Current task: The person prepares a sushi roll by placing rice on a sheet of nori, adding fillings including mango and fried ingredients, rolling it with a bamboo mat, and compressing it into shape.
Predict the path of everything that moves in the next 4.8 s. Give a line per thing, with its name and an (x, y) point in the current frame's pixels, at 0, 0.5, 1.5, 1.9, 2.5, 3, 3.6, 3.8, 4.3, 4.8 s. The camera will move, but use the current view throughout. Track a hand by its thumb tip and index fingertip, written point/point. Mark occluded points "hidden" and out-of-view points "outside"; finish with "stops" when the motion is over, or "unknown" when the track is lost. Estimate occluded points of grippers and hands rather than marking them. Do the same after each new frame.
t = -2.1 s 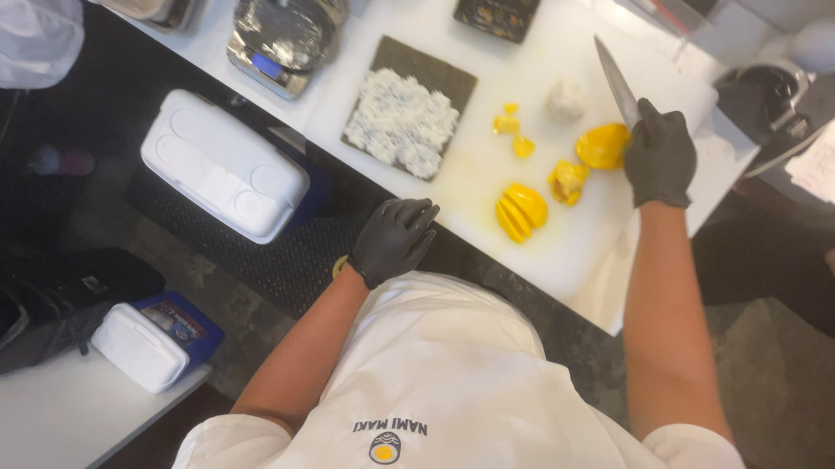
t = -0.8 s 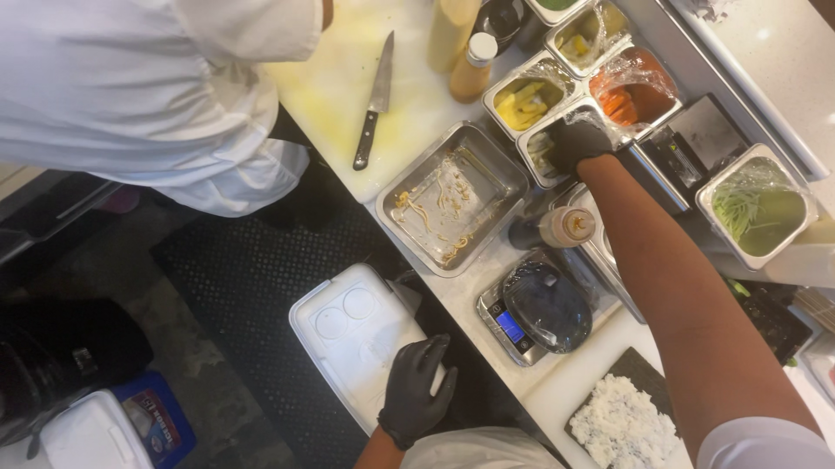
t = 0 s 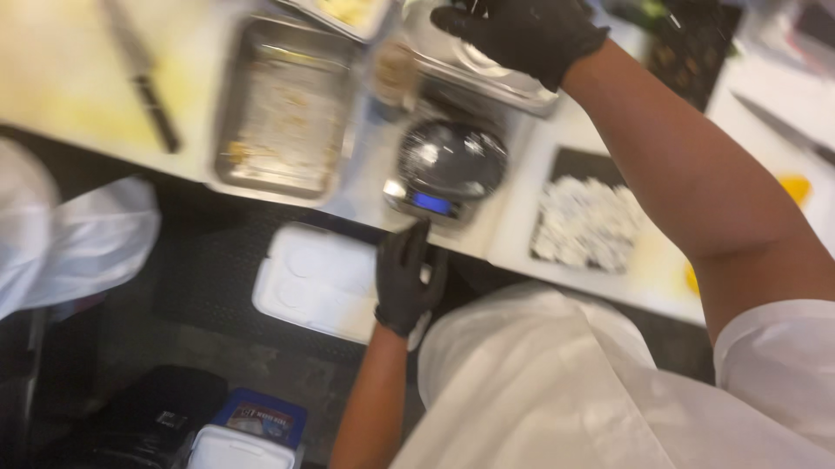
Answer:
cream cheese strip: (480, 59) (527, 244) (533, 243) stops
left hand: (441, 252)/(425, 221) (538, 260)/(548, 245) (541, 255)/(539, 247) (331, 66)/(305, 45) outside outside outside outside outside outside
right hand: (449, 20)/(460, 7) (548, 266)/(551, 247) (574, 271)/(576, 259) (592, 280)/(606, 246) (598, 287)/(601, 259) (595, 287)/(597, 262) (592, 285)/(592, 263) (592, 287)/(592, 265) (605, 282)/(606, 263) (609, 285)/(611, 266)

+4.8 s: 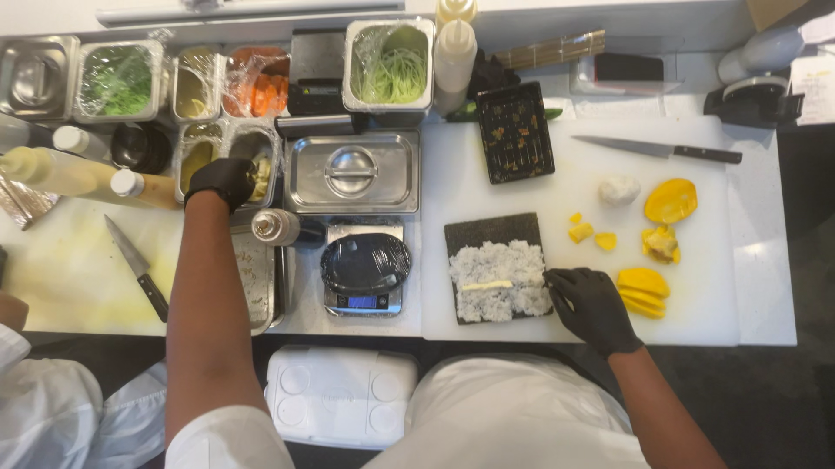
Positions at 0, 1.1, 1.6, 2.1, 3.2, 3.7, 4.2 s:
cream cheese strip: (256, 175) (529, 288) stops
thin mango slice: (642, 309) (642, 309) (642, 309) (642, 309) (659, 326) (680, 333) (702, 358)
thin mango slice: (642, 298) (642, 298) (642, 298) (642, 298) (657, 320) (679, 329) (702, 354)
left hand: (250, 178)/(253, 170) (535, 308)/(528, 277) (536, 306)/(535, 295) (534, 305)/(535, 289) (645, 329)/(644, 310) (664, 319)/(663, 316) (696, 348)/(685, 343)
right hand: (553, 293)/(546, 276) (546, 302)/(544, 286) (550, 306)/(544, 288) (553, 304)/(548, 286) (657, 335)/(665, 315) (669, 343)/(672, 320) (653, 322)/(661, 304)

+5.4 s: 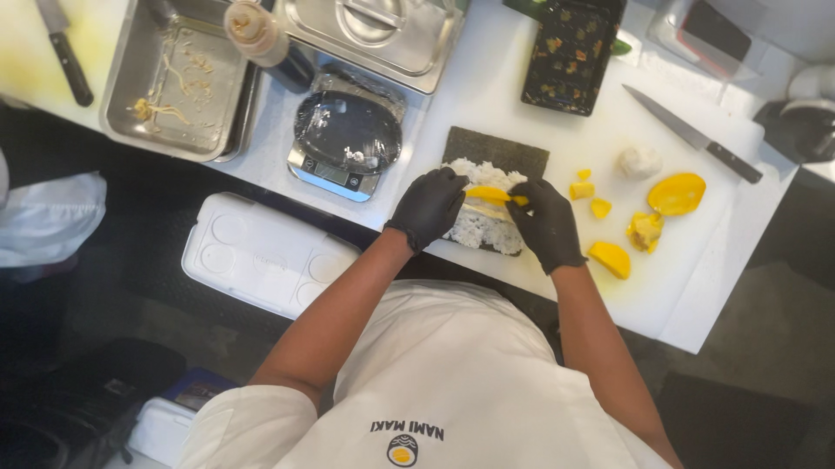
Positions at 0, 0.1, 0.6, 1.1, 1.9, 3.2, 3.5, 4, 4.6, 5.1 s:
black patterned sushi tray: (571, 55) (571, 55) (571, 55) (571, 55) (581, 52) (551, 76) stops
thin mango slice: (496, 195) (499, 199) (510, 207) (542, 218) stops
thin mango slice: (480, 191) (480, 188) (481, 201) (516, 200) stops
thick mango wedge: (609, 258) (609, 258) (609, 258) (596, 265) (554, 295) (626, 83) stops
fried shrimp: hidden hidden hidden hidden hidden hidden (94, 144) (94, 144) (236, 106) (182, 88)
left hand: (464, 195)/(466, 184) (466, 196)/(469, 175) (470, 194)/(473, 195) (493, 207)/(504, 181) (560, 86)/(540, 72) (168, 203)/(163, 194) (140, 231)/(135, 233) (226, 228)/(173, 228) (240, 121)/(208, 86) (173, 106)/(157, 86)
right hand: (508, 204)/(512, 191) (507, 206)/(510, 193) (520, 215)/(518, 205) (609, 283)/(626, 260) (569, 311)/(568, 290) (578, 133)/(590, 106) (581, 140)/(591, 114) (535, 165)/(538, 140) (507, 189)/(502, 167) (515, 191)/(514, 169)

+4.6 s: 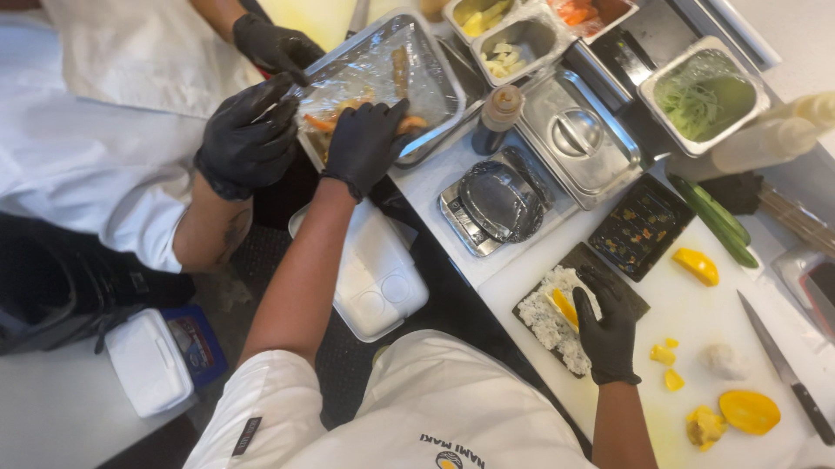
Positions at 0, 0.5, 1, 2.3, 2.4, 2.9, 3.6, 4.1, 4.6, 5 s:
fried shrimp: (407, 124) (383, 94) (572, 227) (620, 361) (605, 357) (559, 349) (569, 321) (561, 317) (554, 315) (548, 313)
fried shrimp: hidden (387, 107) (589, 237) (653, 378) (653, 378) (653, 378) (653, 378) (653, 378) (655, 368) (654, 395)
left hand: (408, 136)/(404, 102) (378, 103)/(380, 86) (561, 226)/(579, 216) (629, 369)/(624, 362) (610, 364)/(608, 357) (576, 362)/(578, 354) (568, 334)/(583, 327) (553, 317)/(565, 313) (611, 366)/(632, 343) (664, 390)/(658, 396)
right hand: (575, 294)/(581, 275) (581, 299)/(589, 282) (609, 323)/(652, 291) (641, 382)/(648, 373) (625, 377)/(634, 365) (581, 372)/(585, 359) (627, 381)/(626, 377) (675, 404)/(680, 398) (678, 377)/(685, 376) (677, 406)/(681, 399)

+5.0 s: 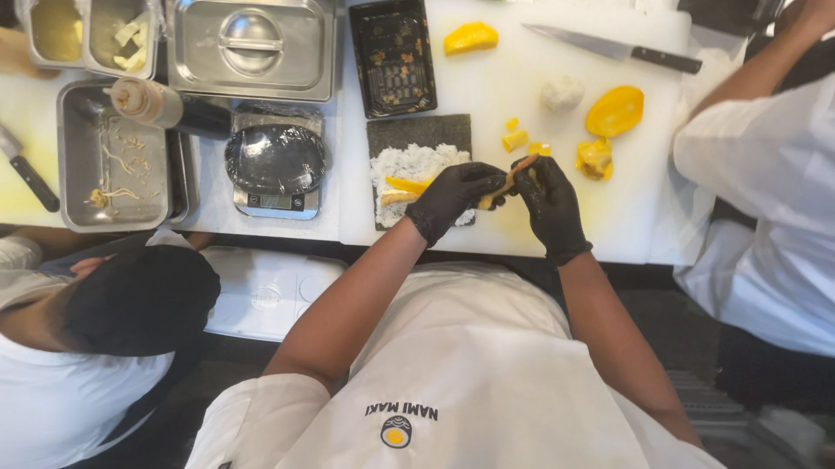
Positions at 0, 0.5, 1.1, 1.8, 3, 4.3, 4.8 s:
fried shrimp: (506, 182) (499, 176) (478, 187) (483, 200) (456, 206) (440, 190) (444, 196)
left hand: (498, 176)/(506, 182) (487, 185)/(490, 180) (478, 192)/(475, 184) (484, 208)/(484, 195) (443, 222)/(459, 196) (423, 214)/(435, 193) (426, 211)/(434, 194)
right hand: (517, 179)/(516, 169) (514, 184)/(527, 148) (495, 201)/(492, 178) (493, 210)/(500, 208) (455, 212)/(449, 195) (456, 208)/(445, 191) (462, 203)/(452, 193)

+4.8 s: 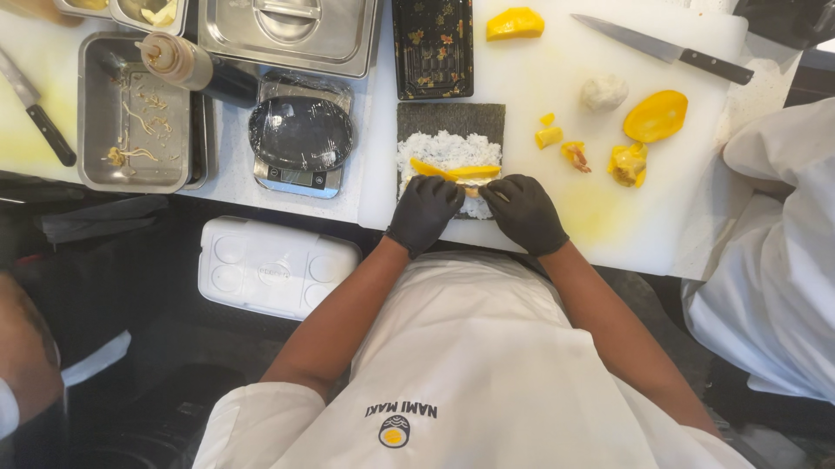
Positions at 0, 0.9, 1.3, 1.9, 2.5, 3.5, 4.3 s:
fried shrimp: (472, 191) (454, 195) stops
left hand: (452, 205)/(462, 188) (434, 197)/(435, 159) (312, 0)/outside outside outside outside outside
right hand: (491, 201)/(482, 189) (479, 205)/(485, 167) (532, 218)/(544, 188) (523, 216)/(538, 189) (519, 219)/(532, 194) (521, 215)/(534, 190) (528, 215)/(541, 190)

